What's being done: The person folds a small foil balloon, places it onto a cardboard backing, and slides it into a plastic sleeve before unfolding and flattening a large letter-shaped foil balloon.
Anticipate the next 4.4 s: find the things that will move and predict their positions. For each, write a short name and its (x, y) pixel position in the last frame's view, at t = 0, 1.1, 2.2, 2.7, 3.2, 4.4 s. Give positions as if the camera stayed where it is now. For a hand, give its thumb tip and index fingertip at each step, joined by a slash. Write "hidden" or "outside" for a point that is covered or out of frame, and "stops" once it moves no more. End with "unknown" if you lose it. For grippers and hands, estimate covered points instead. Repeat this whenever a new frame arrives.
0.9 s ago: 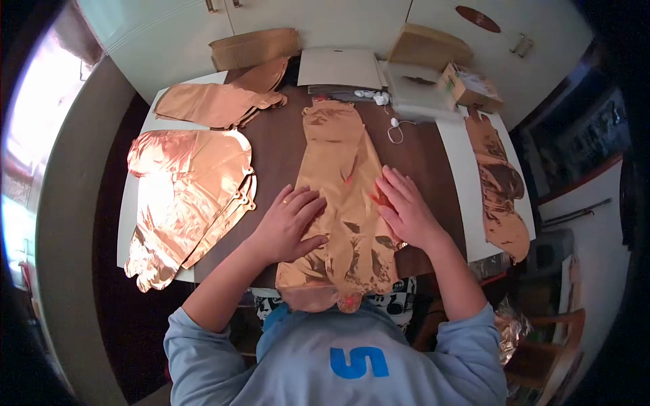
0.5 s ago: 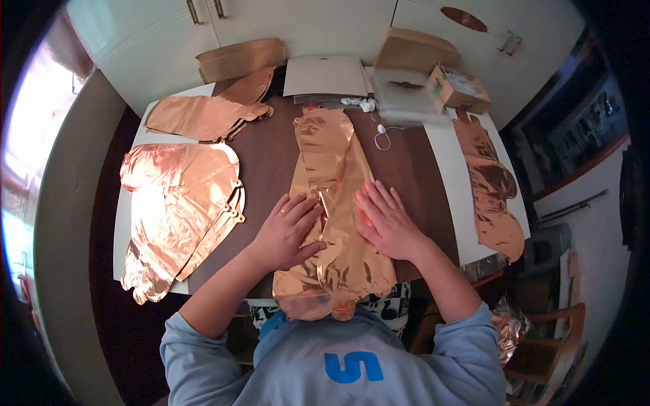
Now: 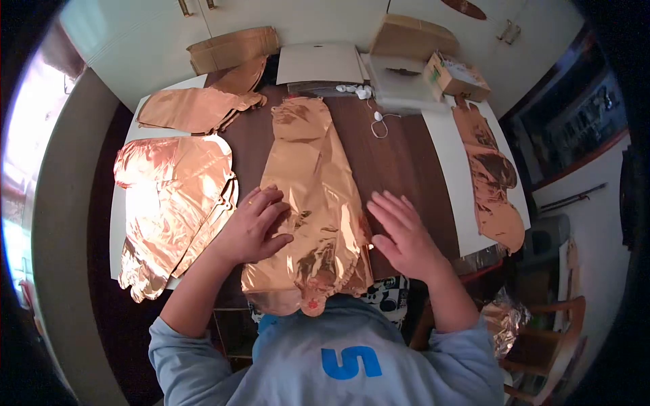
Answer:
left hand: (287, 239)/(287, 205) (287, 218)/(281, 187) (291, 215)/(287, 182) (290, 213)/(287, 183) (296, 202)/(295, 177) (338, 152)/(340, 134)
right hand: (373, 243)/(372, 208) (368, 259)/(364, 232) (338, 200)/(335, 163) (339, 197)/(336, 160) (336, 202)/(335, 162) (346, 272)/(339, 228)

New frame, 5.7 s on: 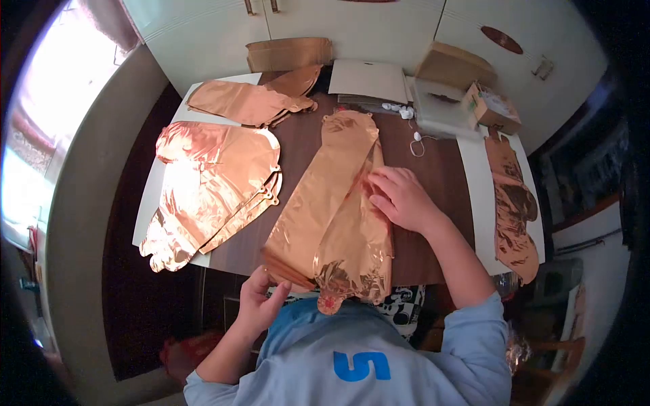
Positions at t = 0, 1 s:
rose gold foil balloon: (337, 211) (352, 205)
left hand: (288, 283)/(284, 286) (325, 222)/(324, 188)

